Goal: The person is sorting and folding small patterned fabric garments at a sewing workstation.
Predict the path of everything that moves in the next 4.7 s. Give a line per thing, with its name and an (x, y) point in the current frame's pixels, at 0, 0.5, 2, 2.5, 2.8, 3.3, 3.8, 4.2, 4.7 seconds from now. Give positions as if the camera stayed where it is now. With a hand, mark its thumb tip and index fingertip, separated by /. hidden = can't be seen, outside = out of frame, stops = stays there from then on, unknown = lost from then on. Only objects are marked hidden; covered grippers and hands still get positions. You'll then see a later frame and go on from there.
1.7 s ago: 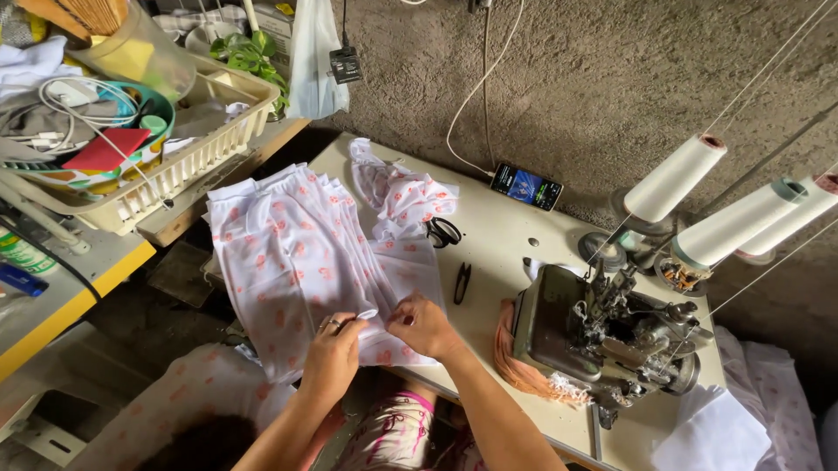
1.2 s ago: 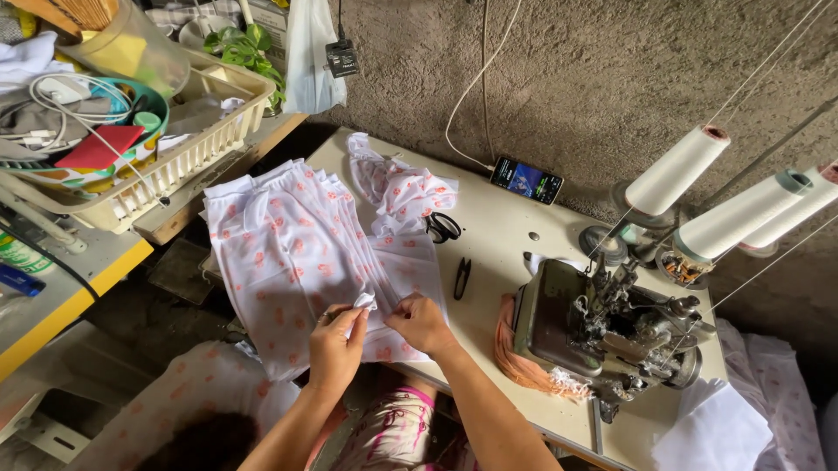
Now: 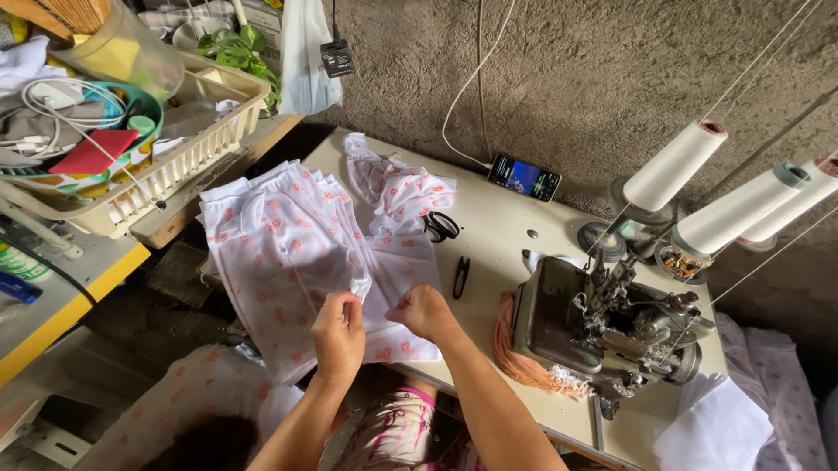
left hand: (351, 299)/(356, 301) (356, 311)/(360, 305) (358, 313)/(364, 312) (359, 312)/(360, 307) (364, 322)/(367, 314) (354, 320)/(370, 311) (352, 318)/(367, 317) (378, 323)/(381, 319) (363, 314)/(373, 309)

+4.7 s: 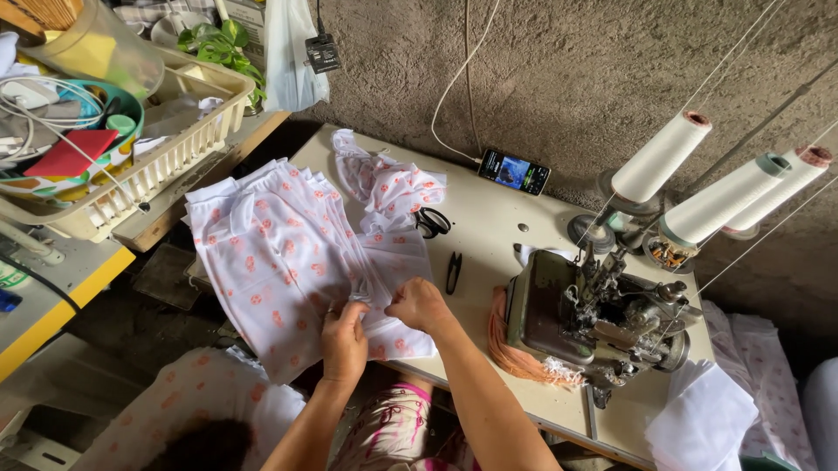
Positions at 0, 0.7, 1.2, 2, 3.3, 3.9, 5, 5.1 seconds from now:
stack of small white pants with orange print: (276, 266) (278, 265) (278, 266) (279, 265) (279, 265) (282, 263) (349, 152) (364, 138)
left hand: (358, 311)/(367, 306) (375, 317)/(375, 307) (366, 313)/(374, 305) (378, 312)/(377, 304) (366, 314)/(370, 304) (373, 314)/(373, 297) outside outside
right hand: (388, 312)/(394, 315) (386, 311)/(393, 314) (393, 312)/(399, 315) (389, 311)/(393, 312) (395, 304)/(411, 309) (383, 304)/(383, 294) (461, 7)/outside (485, 17)/outside

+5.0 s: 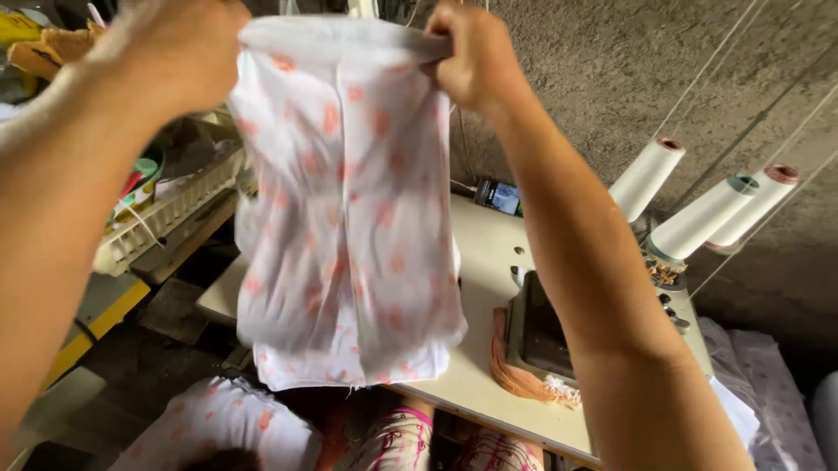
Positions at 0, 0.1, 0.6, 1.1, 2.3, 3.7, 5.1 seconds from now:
stack of small white pants with orange print: (347, 190) (360, 177) (445, 226) (408, 262) (434, 419) (425, 393) (418, 420)
left hand: (199, 51)/(223, 36) (220, 56)/(236, 36) (444, 216)/(410, 83) (343, 241)/(308, 211) (326, 367)/(339, 366) (376, 427)/(361, 426) (296, 418)/(280, 396)
right hand: (442, 64)/(431, 43) (462, 73)/(450, 52) (492, 110)/(472, 98) (496, 128)/(479, 119) (556, 354)/(546, 349) (516, 306)/(527, 312) (481, 385)/(481, 361)

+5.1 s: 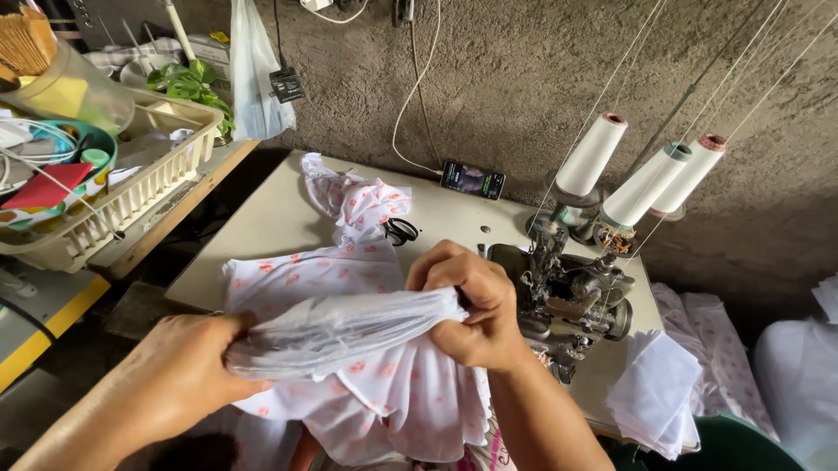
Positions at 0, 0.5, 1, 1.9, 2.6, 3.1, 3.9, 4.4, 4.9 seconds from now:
stack of small white pants with orange print: (380, 366) (309, 350) (389, 396) (334, 276) (329, 287) stops
left hand: (266, 381)/(249, 363) (206, 326)/(176, 303) outside/(277, 460) (274, 191)/(260, 199) (300, 299)/(283, 277) (281, 328)/(285, 317) (271, 309)/(263, 316) (298, 371)/(298, 348) (278, 314)/(273, 324)
right hand: (428, 318)/(429, 300) (424, 263)/(429, 256) (548, 415)/(535, 415) (382, 182)/(392, 170) (311, 282)/(321, 277) (364, 327)/(399, 320) (337, 352)/(336, 345) (346, 374)/(342, 348) (330, 375)/(331, 357)

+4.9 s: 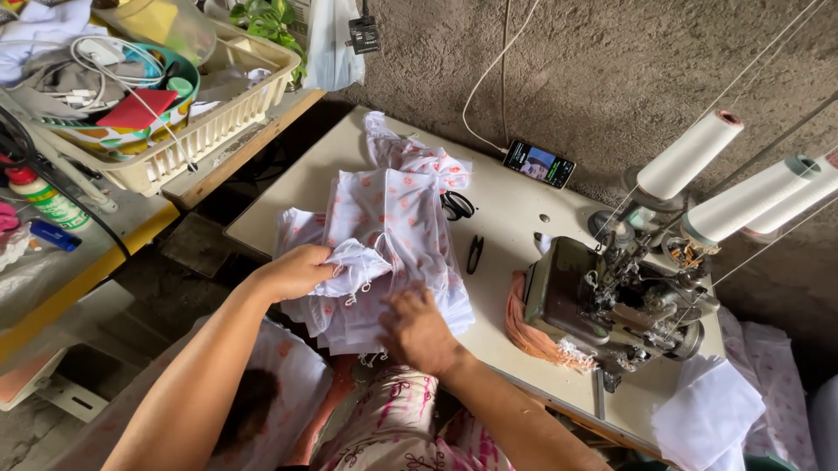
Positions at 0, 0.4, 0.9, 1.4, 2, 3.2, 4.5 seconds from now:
stack of small white pants with orange print: (389, 256) (382, 256) (387, 251) (387, 258) (387, 251) (382, 233) (385, 222)
left hand: (335, 272)/(328, 280) (351, 265)/(348, 261) (359, 327)/(349, 346) (347, 315)/(319, 297) (361, 323)/(342, 316) (351, 190)/(332, 200) (389, 257)/(398, 249)
right hand: (378, 341)/(382, 323) (365, 290)/(388, 211) (384, 303)/(366, 294) (389, 248)/(396, 236) (367, 278)/(363, 249) (434, 209)/(437, 205) (451, 220)/(425, 204)

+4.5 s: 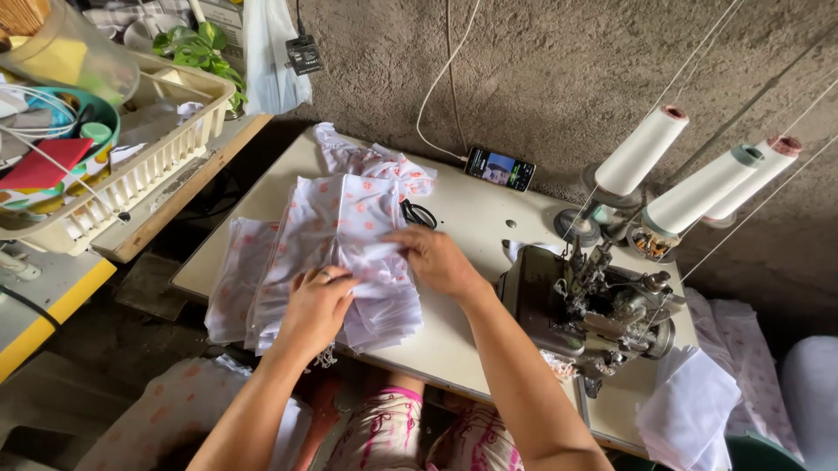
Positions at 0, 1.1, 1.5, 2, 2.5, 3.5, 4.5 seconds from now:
black thread snips: (446, 268) (446, 268) (446, 272) (447, 276) (447, 281) (376, 315) (390, 327)
left hand: (350, 296)/(360, 286) (367, 324)/(363, 349) (381, 327)/(389, 332) (288, 359)/(285, 353) (368, 338)/(349, 327) (363, 320)/(351, 316) (299, 355)/(299, 340)
right hand: (410, 253)/(380, 241) (396, 326)/(387, 297) (404, 271)/(417, 265) (433, 262)/(428, 253) (462, 305)/(470, 280) (377, 333)/(386, 322) (378, 344)/(391, 326)

